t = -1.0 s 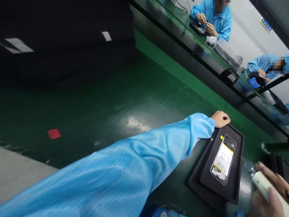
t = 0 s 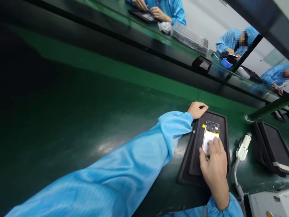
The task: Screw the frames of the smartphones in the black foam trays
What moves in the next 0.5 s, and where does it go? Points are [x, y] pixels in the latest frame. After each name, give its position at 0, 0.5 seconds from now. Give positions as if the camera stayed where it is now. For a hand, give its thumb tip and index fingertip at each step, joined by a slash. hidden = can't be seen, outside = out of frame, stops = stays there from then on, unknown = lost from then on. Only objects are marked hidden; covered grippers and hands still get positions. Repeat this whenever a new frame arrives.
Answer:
open-backed smartphone with yellow tab: [211, 138] [223, 135]
right hand: [202, 148]/[208, 141] [223, 150]/[224, 138]

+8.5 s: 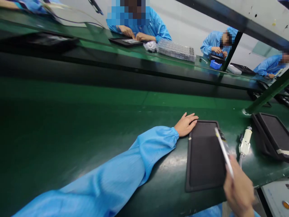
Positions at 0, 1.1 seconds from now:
open-backed smartphone with yellow tab: [224, 153] [206, 149]

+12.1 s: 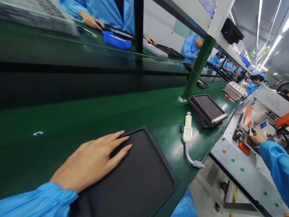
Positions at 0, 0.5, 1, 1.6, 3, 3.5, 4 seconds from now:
open-backed smartphone: [250, 133] [254, 133] [253, 133] [252, 138] [257, 129] [138, 174] [128, 182]
white electric screwdriver: [188, 128] [188, 128] [188, 128] [188, 128] hidden [187, 132] [189, 134]
right hand: [247, 134]/[250, 138] [252, 138]/[252, 142] [249, 134]/[251, 139] [255, 147]/[250, 146] [250, 141]/[257, 130] [199, 135]/[186, 128] [188, 128]/[183, 125]

